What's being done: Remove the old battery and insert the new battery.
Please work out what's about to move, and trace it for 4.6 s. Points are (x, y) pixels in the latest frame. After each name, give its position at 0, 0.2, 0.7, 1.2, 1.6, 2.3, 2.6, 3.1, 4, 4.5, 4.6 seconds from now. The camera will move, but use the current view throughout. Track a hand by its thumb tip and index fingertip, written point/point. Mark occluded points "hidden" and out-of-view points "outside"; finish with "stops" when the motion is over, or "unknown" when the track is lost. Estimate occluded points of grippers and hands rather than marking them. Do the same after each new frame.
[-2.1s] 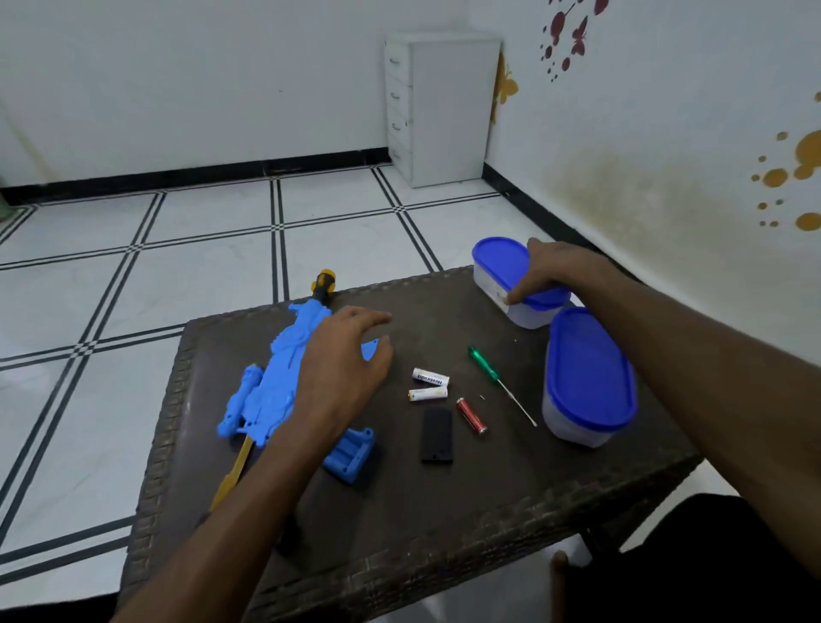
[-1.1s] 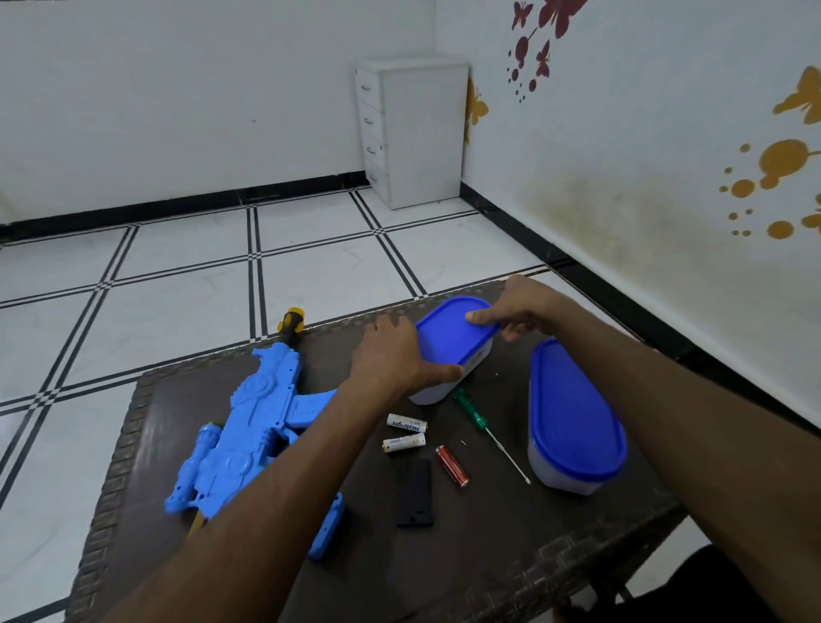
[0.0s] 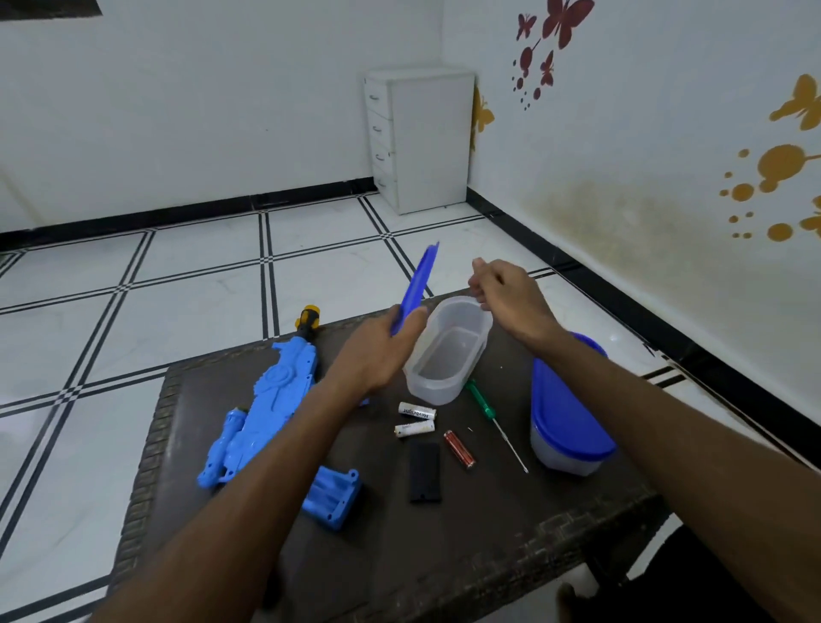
blue oval lid: (414, 288) (348, 308) (280, 337) (284, 340) (288, 337) (314, 334) (336, 329) (376, 333) (455, 328) stops
pair of white batteries: (416, 420) (416, 420) (400, 436) (389, 439) (387, 439) (431, 386) (431, 386) (431, 386) hidden hidden hidden
red battery: (459, 448) (459, 448) (459, 448) (459, 448) (459, 448) (459, 448) (451, 445) (444, 336) hidden hidden hidden
left hand: (428, 302)/(417, 314) (361, 322)/(362, 354) (275, 357)/(302, 379) (281, 357)/(305, 384) (283, 357)/(305, 374) (314, 351)/(324, 380) (334, 349)/(339, 351) (385, 348)/(361, 341) (478, 348)/(415, 307) (477, 359)/(422, 309) (478, 359)/(423, 310)
right hand: (472, 261)/(468, 288) (428, 348)/(423, 351) (405, 423)/(397, 410) (388, 444)/(390, 420) (387, 446)/(385, 425) (440, 355)/(438, 351) (441, 471)/(441, 438) (444, 351)/(451, 323) (480, 297)/(475, 298) (485, 309)/(481, 309) (479, 311)/(479, 310)

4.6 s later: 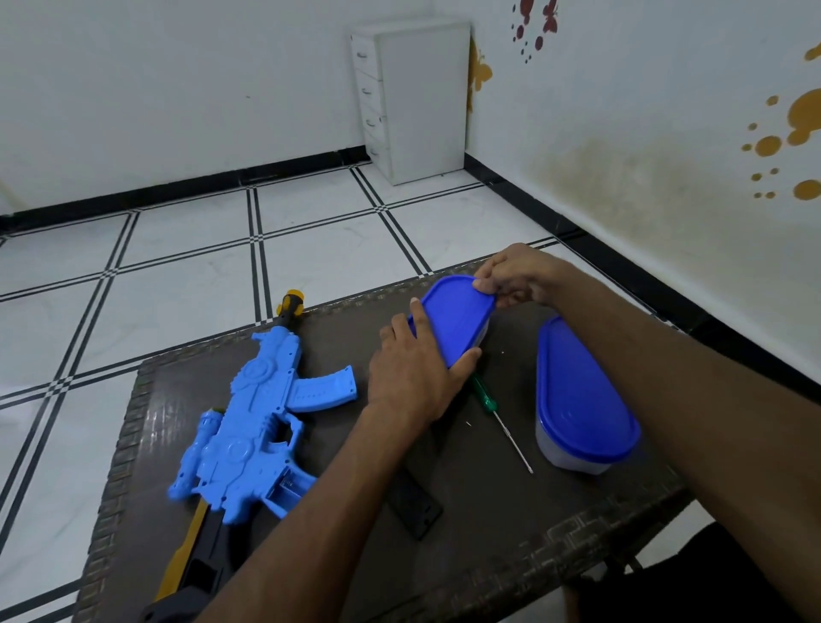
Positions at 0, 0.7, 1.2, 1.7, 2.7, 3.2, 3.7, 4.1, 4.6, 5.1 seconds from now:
clear plastic container: (480, 335) (480, 332) (478, 318) stops
blue oval lid: (453, 317) (456, 308) (478, 284) stops
clear plastic container: (571, 456) (571, 456) (571, 456) (571, 456) (571, 456) (571, 456) (623, 396) (612, 405) (599, 416) (591, 429)
blue oval lid: (585, 393) (585, 393) (585, 393) (579, 392) (598, 372) (526, 394) (548, 398) (581, 440) stops
orange and black battery: hidden hidden hidden hidden hidden (611, 433) (611, 433) (611, 433) (611, 433) (589, 399)
left hand: (477, 345)/(414, 292) (465, 343)/(420, 275) (450, 329)/(446, 300) (552, 400)/(508, 366) (641, 424)/(539, 338) (526, 374)/(540, 383) (537, 373)/(539, 360) (518, 338)/(527, 381) (551, 409)/(567, 420) (472, 386)/(486, 381)
right hand: (478, 290)/(477, 289) (487, 278)/(499, 286) (539, 248)/(541, 245) (554, 344)/(596, 339) (584, 289)/(635, 332) (596, 357)/(618, 340) (648, 353)/(634, 360) (624, 357)/(616, 363) (604, 362)/(611, 336) (582, 443)/(568, 390)

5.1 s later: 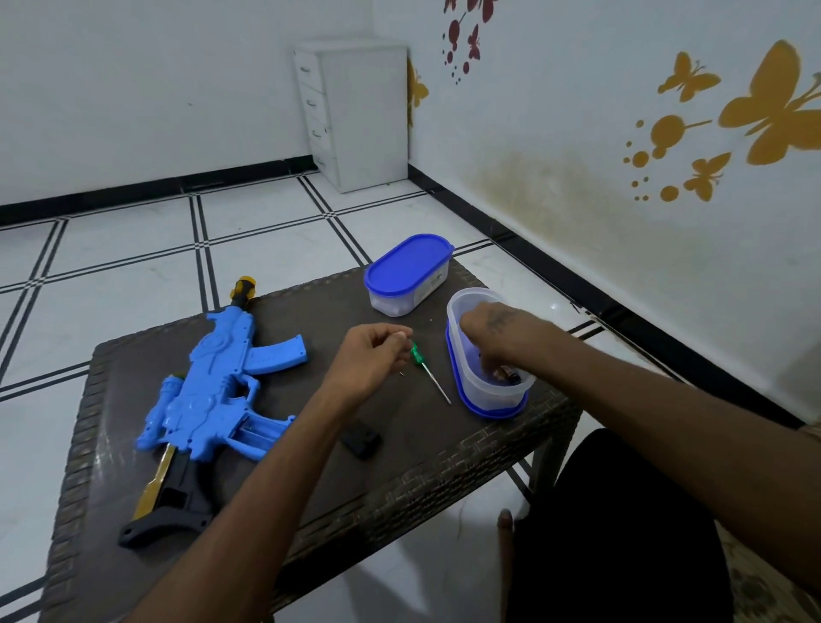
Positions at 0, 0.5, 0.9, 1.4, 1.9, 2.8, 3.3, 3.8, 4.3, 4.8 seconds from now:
orange and black battery: (484, 335) (466, 311) (319, 384) (274, 428) (289, 422) (307, 420) stops
orange and black battery: (503, 357) (503, 357) (503, 357) (503, 357) (503, 357) (503, 357) (434, 369) (349, 384) (319, 407) (307, 412)
blue toy gun: (209, 393) (209, 393) (214, 377) (226, 388) (258, 374) stops
left hand: (399, 333)/(412, 332) (293, 346)/(304, 337) (256, 412)/(221, 378) (262, 429)/(230, 369) (275, 430)/(250, 366) (278, 436)/(258, 368) (287, 433)/(267, 367) stops
right hand: (488, 377)/(479, 341) (466, 319)/(469, 305) (333, 388)/(327, 370) (290, 425)/(293, 417) (299, 436)/(302, 413) (464, 318)/(460, 315) (482, 339)/(478, 341) (338, 384)/(331, 362) (313, 409)/(307, 388) (294, 409)/(290, 394)

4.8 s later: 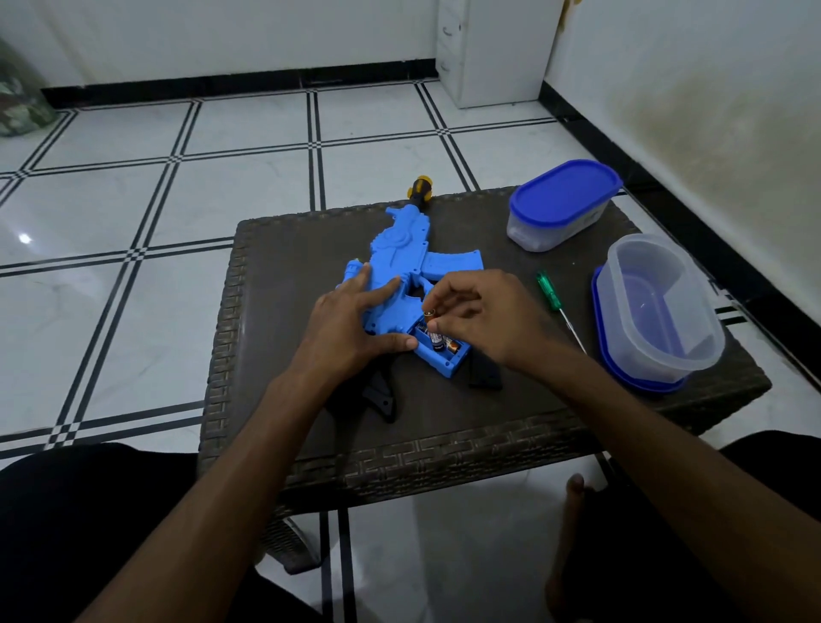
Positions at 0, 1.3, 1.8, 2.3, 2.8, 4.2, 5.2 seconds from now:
orange and black battery: (434, 331) (460, 309) (431, 344) hidden hidden hidden hidden
orange and black battery: hidden hidden hidden hidden hidden (469, 310) (422, 342)
left hand: (419, 343)/(396, 276) (417, 343)/(397, 278) (417, 343)/(396, 277) (421, 344)/(395, 279) (446, 300)/(420, 257) (388, 314)/(381, 275) (387, 312)/(378, 275)
right hand: (429, 326)/(428, 310) (445, 299)/(442, 287) (448, 342)/(427, 343) (418, 336)/(424, 310) (649, 280)/(638, 275) (460, 323)/(461, 305) (423, 337)/(413, 338)

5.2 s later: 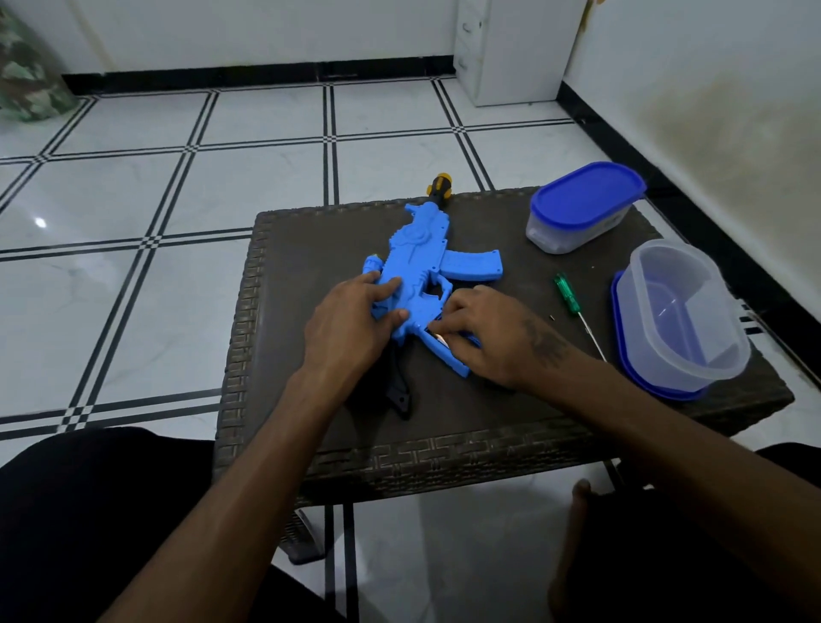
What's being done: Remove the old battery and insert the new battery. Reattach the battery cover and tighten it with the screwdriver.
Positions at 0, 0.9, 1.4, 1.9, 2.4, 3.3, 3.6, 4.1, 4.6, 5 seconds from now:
black battery cover: hidden (506, 362) (492, 325) (453, 339) (452, 338) (458, 343) stops
left hand: (405, 308)/(396, 270) (390, 310)/(384, 280) (399, 314)/(394, 280) (414, 328)/(411, 289) (418, 327)/(418, 292) (439, 327)/(420, 295) (452, 331)/(424, 290) stops
right hand: (441, 334)/(430, 335) (473, 387)/(497, 330) (489, 353)/(493, 320) (463, 367)/(458, 343) (479, 360)/(448, 327) (480, 360)/(450, 333) (480, 358)/(462, 329) (482, 359)/(484, 319) (474, 334)/(477, 358) (471, 338)/(478, 360)

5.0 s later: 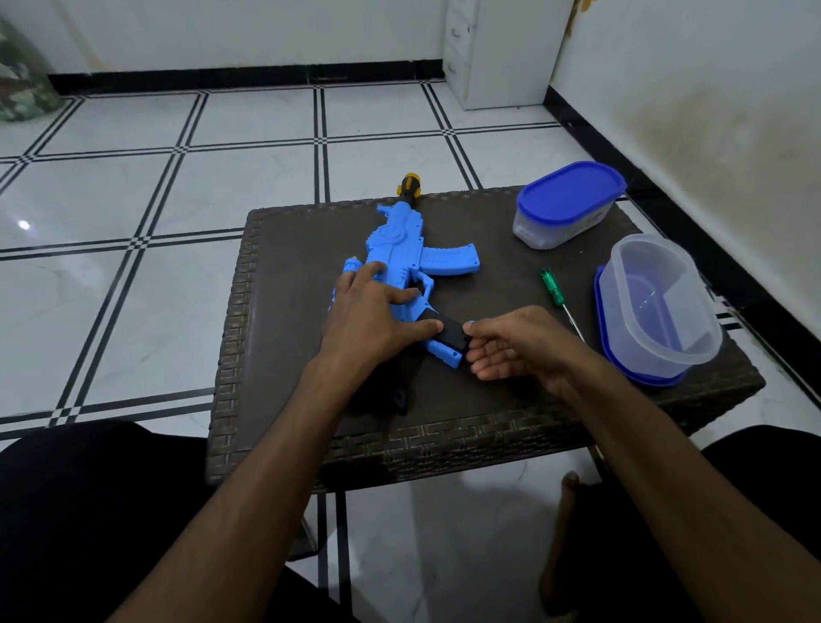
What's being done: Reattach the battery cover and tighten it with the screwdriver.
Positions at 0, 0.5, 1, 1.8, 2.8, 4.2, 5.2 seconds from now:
tiny screw: hidden hidden hidden hidden hidden (531, 311) (464, 335)
left hand: (439, 323)/(414, 285) (439, 323)/(412, 286) (429, 317)/(412, 285) (422, 318)/(414, 284) (441, 322)/(413, 283) (447, 324)/(414, 283) (447, 325)/(414, 282)
right hand: (459, 328)/(466, 351) (458, 333)/(465, 353) (458, 332)/(464, 352) (465, 331)/(473, 356) (461, 332)/(467, 349) (532, 308)/(542, 304) (464, 334)/(464, 336)

